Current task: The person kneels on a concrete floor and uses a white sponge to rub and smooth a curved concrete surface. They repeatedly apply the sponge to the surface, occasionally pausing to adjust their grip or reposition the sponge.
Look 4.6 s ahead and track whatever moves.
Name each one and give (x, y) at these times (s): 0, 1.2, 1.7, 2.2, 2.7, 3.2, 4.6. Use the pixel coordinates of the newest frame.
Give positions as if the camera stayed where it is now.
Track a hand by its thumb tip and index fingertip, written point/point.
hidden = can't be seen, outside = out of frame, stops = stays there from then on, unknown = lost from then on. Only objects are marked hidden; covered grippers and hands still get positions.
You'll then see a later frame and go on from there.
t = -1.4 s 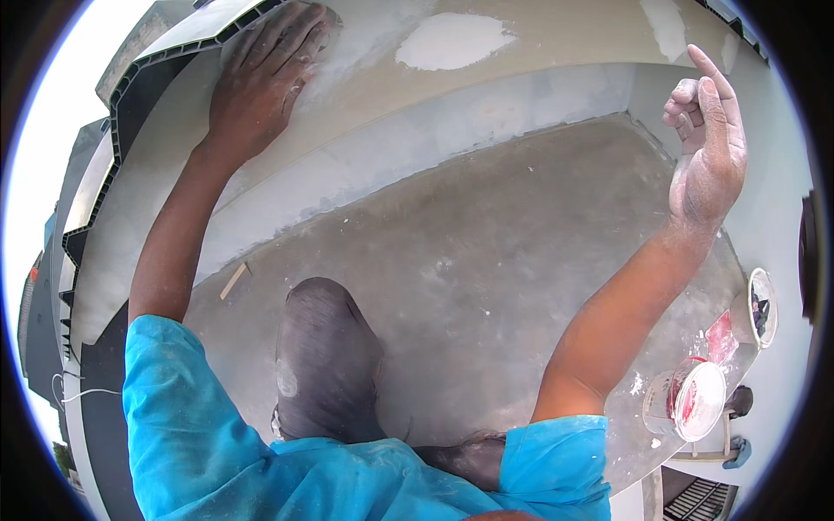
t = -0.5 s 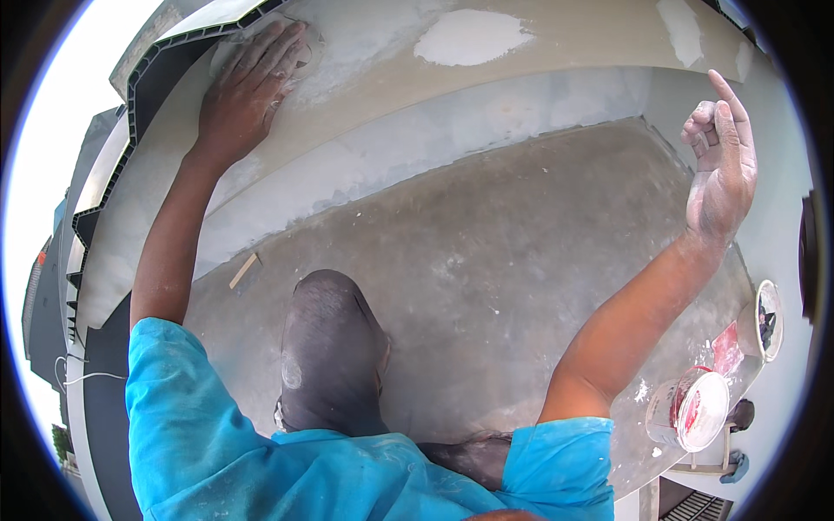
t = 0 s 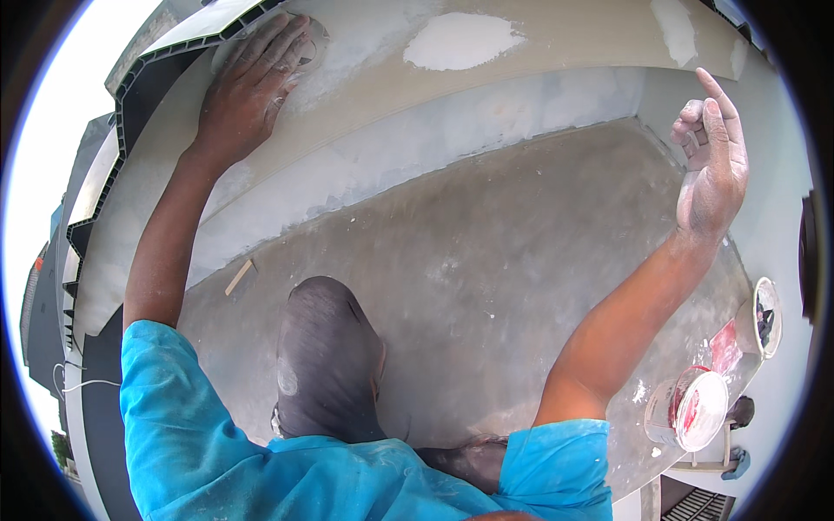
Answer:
white sanding sponge: (274, 49) outside (446, 2) (446, 28) (475, 40) (481, 36) (481, 64)
left hand: (299, 64)/(325, 27) (455, 27)/outside (440, 33)/(458, 3) (419, 34)/outside (449, 35)/(478, 9) (456, 41)/(494, 24) (447, 80)/(464, 60)
right hand: (707, 100)/(693, 75) (689, 93)/(675, 66) (677, 74)/(660, 51) (691, 79)/(678, 54) (689, 84)/(678, 58) (701, 101)/(689, 75) (693, 104)/(685, 84)

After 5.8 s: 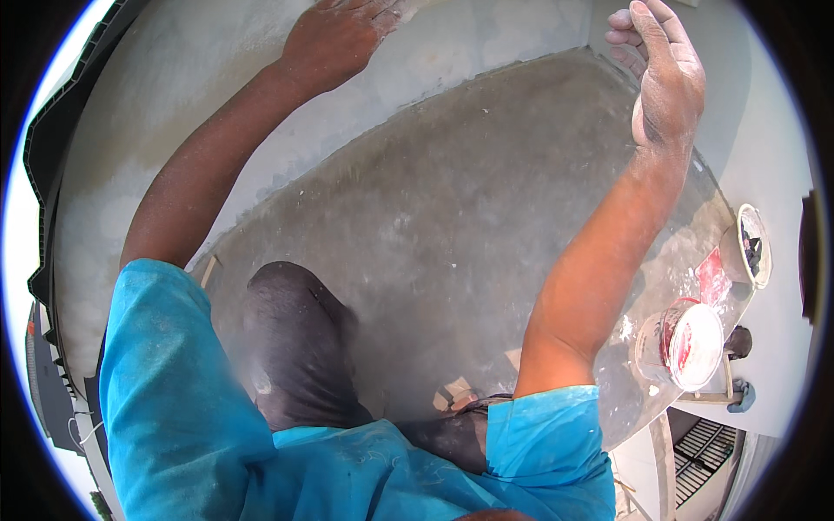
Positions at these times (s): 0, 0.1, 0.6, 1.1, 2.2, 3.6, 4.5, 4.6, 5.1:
white sanding sponge: (388, 10) (379, 23) (294, 50) (321, 15) outside hidden (384, 121) (382, 112) (376, 113)
left hand: (345, 40)/(364, 24) (354, 47)/(373, 33) (313, 73)/(328, 53) (323, 48)/(338, 25) outside (392, 1)/outside (377, 94)/(378, 96) (369, 85)/(376, 87) (367, 90)/(379, 90)
right hand: (643, 5)/outside (642, 14)/outside (649, 21)/(638, 5) (644, 21)/(632, 5) (619, 6)/outside outside (491, 66)/(495, 61) (453, 91)/(459, 90) (410, 120)/(434, 112)

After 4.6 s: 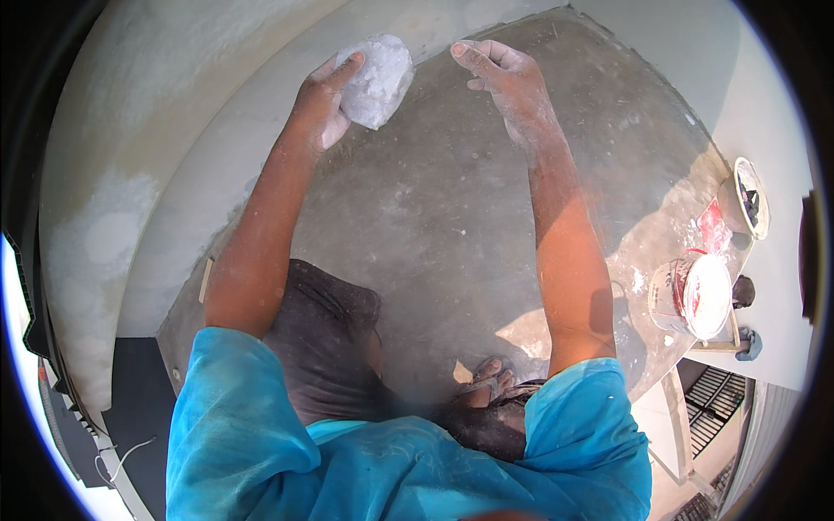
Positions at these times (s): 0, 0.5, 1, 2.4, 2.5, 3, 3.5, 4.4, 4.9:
white sanding sponge: (375, 81) (367, 83) (378, 94) outside outside outside outside outside outside
left hand: (361, 53)/(364, 56) (357, 59)/(367, 59) (364, 73)/(366, 74) (323, 141)/(325, 138) (307, 154)/(308, 150) (330, 159)/(331, 138) (318, 173)/(319, 155) (316, 183)/(330, 157) (307, 188)/(318, 161)
right hand: (456, 51)/(457, 51) (410, 85)/(427, 76) (381, 94)/(389, 85) (247, 30)/outside outside (227, 26)/outside outside (251, 9)/outside (215, 26)/outside

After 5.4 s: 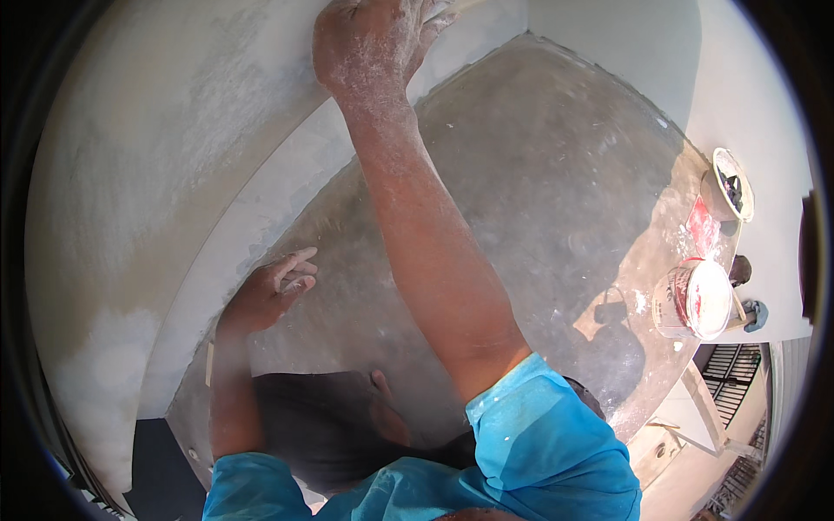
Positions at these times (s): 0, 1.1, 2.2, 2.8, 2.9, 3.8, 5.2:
white sanding sponge: hidden (442, 12) (321, 15) (304, 34) (254, 82) (252, 97) (168, 192)
left hand: (314, 284)/(309, 255) (331, 289)/(331, 262) (314, 291)/(315, 260) (333, 290)/(331, 261) (328, 291)/(329, 262) (317, 278)/(317, 251) (327, 284)/(335, 256)
right hand: outside outside (239, 50)/outside (197, 120)/(253, 28) (180, 144)/(227, 47) (196, 130)/(260, 48) (155, 205)/(163, 118)

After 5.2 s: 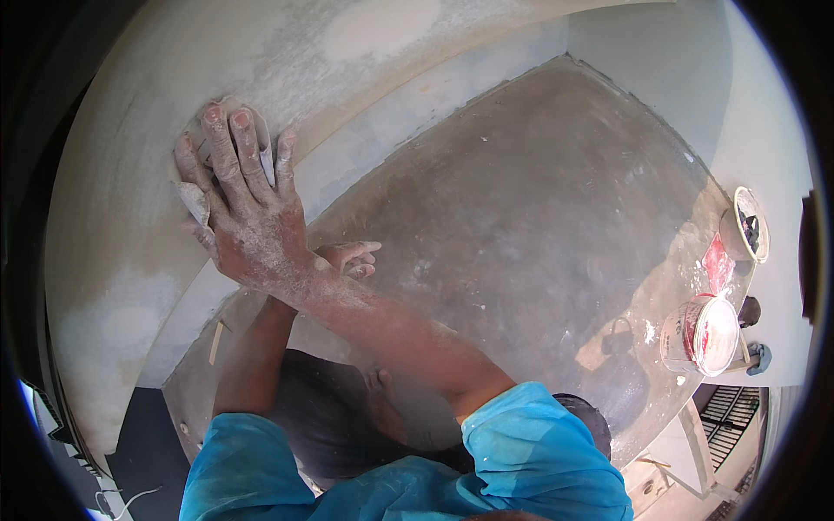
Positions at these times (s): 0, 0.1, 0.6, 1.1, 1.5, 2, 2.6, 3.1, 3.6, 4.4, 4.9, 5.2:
white sanding sponge: (222, 156) (336, 63) outside outside outside outside (684, 49) (697, 41) (685, 57) (687, 82) (717, 99) (738, 113)
left hand: (359, 276)/(370, 249) (359, 277)/(367, 248) (348, 270)/(355, 246) (264, 298)/(264, 276) (249, 309)/(241, 280) (245, 142)/(190, 80) (506, 16)/outside (398, 47)/outside (138, 247)/(84, 243) (71, 379)/(79, 386) (97, 267)/(60, 292) (201, 176)/(120, 164)
right hand: (203, 167)/(230, 81) (265, 103)/(318, 26) (353, 27)/outside (297, 31)/outside (275, 30)/outside outside (688, 34)/(674, 31) (718, 56)/(706, 51) (693, 62)/(698, 56) (701, 84)/(696, 76) unknown

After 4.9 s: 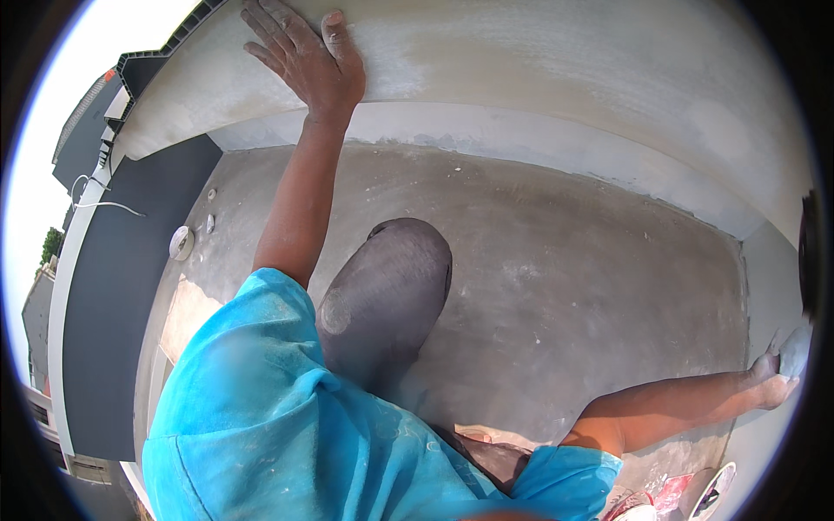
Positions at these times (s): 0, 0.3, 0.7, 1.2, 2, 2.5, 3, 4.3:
left hand: (334, 16)/outside (516, 59)/outside (688, 149)/(732, 105) (747, 193)/(778, 180) (765, 192)/(791, 180) unknown

